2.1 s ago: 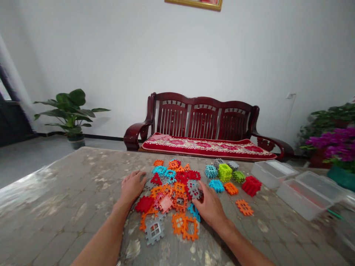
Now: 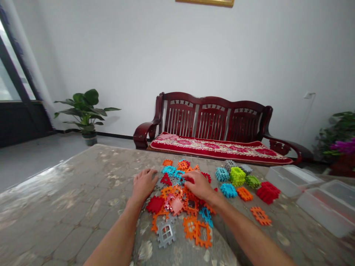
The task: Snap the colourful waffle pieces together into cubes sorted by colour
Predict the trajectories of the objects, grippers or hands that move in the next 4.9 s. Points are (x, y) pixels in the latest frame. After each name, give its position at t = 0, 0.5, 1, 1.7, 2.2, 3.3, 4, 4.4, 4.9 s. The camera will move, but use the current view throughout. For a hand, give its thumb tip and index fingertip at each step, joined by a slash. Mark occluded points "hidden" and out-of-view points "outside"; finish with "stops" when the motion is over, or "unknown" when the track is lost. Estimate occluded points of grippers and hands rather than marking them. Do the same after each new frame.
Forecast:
grey lattice waffle piece: hidden hidden hidden (186, 183) (197, 173) (231, 164) stops
left hand: (156, 176)/(157, 173) (157, 178)/(157, 177) (155, 176)/(155, 177) (154, 174)/(156, 175) (154, 174)/(155, 174) (154, 178)/(157, 175) (159, 172)/(158, 167) (162, 163)/(165, 165) (161, 196)/(162, 185)
right hand: (186, 183)/(181, 177) (185, 185)/(178, 182) (179, 189)/(173, 182) (191, 187)/(189, 179) (201, 178)/(201, 168) (237, 166)/(235, 161) (205, 197)/(198, 193) stops

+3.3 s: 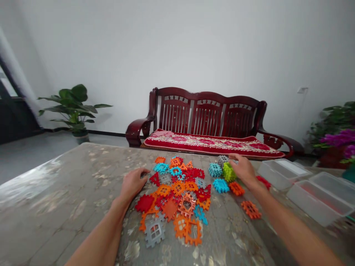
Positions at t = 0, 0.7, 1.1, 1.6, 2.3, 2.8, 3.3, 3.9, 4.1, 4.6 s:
solid grey waffle piece: hidden hidden (150, 187) (154, 184) (183, 180) (186, 181) (225, 159) (239, 160) (233, 157) hidden
left hand: (144, 177)/(148, 173) (149, 170)/(149, 165) (151, 161)/(156, 163) (152, 194)/(153, 183) (183, 180)/(176, 178) (188, 183)/(180, 182) (151, 163)/(150, 164) (142, 170)/(142, 168) stops
right hand: (229, 161)/(227, 156) (196, 194)/(189, 190) (198, 193)/(191, 191) (197, 193)/(190, 192) (188, 193)/(189, 179) (193, 191)/(191, 180) (226, 163)/(232, 157) (241, 163)/(246, 157) (234, 159)/(239, 155) (227, 158)/(232, 153)

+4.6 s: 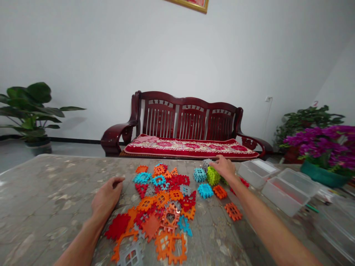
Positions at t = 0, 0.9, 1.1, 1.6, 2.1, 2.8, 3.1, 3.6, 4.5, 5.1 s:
grey four-hole waffle piece: hidden hidden hidden (150, 189) (151, 191) (152, 195) (154, 192) (173, 197) (176, 197) (224, 164)
left hand: (121, 182)/(122, 180) (135, 189)/(140, 178) (132, 190)/(138, 185) (125, 190)/(132, 189) (125, 189)/(133, 187) stops
right hand: (211, 162)/(216, 157) (155, 188)/(151, 182) (154, 189)/(151, 185) (147, 198)/(150, 184) (147, 191)/(150, 188) (157, 186)/(155, 183) (153, 197)/(150, 186) (185, 192)/(175, 188) (183, 204)/(177, 187) (227, 168)/(229, 160)

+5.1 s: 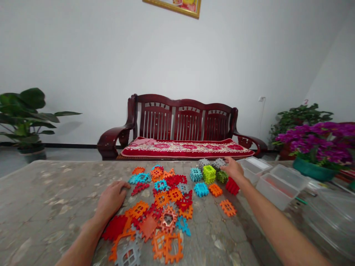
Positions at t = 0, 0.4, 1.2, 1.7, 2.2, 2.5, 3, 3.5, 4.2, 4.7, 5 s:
grey four-hole waffle piece: (220, 163) (218, 162) (210, 162) (205, 162) stops
light blue square waffle piece: (140, 178) (140, 178) (140, 178) (140, 178) (140, 178) (140, 178) (140, 178) (140, 178) (145, 179) (148, 181) (147, 184)
left hand: (123, 190)/(129, 188) (123, 191)/(129, 188) (123, 191)/(129, 189) (123, 191)/(130, 188) (123, 191)/(129, 188) (123, 190)/(129, 187) (131, 185)/(133, 178) (137, 193)/(138, 186) (139, 185)/(144, 173) (143, 186)/(145, 183) (141, 182)/(142, 184)

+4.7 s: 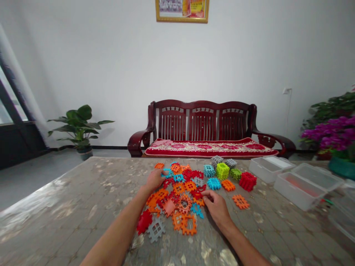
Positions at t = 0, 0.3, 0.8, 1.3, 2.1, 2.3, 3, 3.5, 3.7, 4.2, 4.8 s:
grey arched-window waffle piece: (156, 230) (156, 230) (156, 230) (156, 230) (156, 230) (159, 228) (149, 198) stops
solid red waffle piece: (144, 222) (144, 222) (144, 222) (144, 222) (144, 222) (143, 213) (141, 195) stops
orange door-frame waffle piece: (189, 225) (189, 225) (189, 225) (189, 225) (189, 225) (189, 225) (189, 225) (181, 208) (175, 195) (168, 197) (168, 197)
light blue square waffle piece: (167, 173) (167, 175) (170, 180) (172, 177) (178, 173) stops
left hand: (163, 178)/(165, 176) (161, 175)/(162, 176) (165, 179)/(166, 173) (164, 182)/(163, 174) (169, 190)/(168, 177) (164, 242)/(166, 201) (178, 218)/(182, 196) (182, 216)/(189, 200) (175, 205)/(182, 197) (139, 178)/(140, 173) (137, 181)/(141, 177)
right hand: (205, 197)/(201, 195) (204, 197)/(201, 195) (204, 197)/(201, 196) (204, 197)/(200, 195) (204, 198)/(200, 196) (203, 199)/(199, 196) (204, 198)/(200, 196) (207, 195)/(203, 193) (208, 198)/(203, 192) (205, 203)/(198, 197) (202, 204)/(194, 199)

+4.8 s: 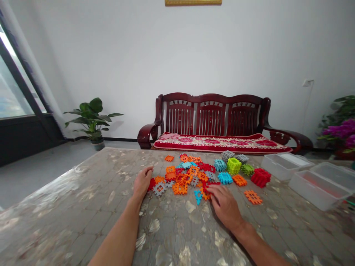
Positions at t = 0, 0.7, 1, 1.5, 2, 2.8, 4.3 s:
grey arched-window waffle piece: (160, 189) (156, 189) (170, 182) (210, 188) (210, 188) (229, 168) (226, 154)
right hand: (213, 197)/(205, 191) (154, 197)/(157, 191) (174, 182)/(172, 185) (216, 187)/(212, 179) (212, 193)/(212, 181) (229, 171)/(233, 164) (206, 178)/(201, 174)

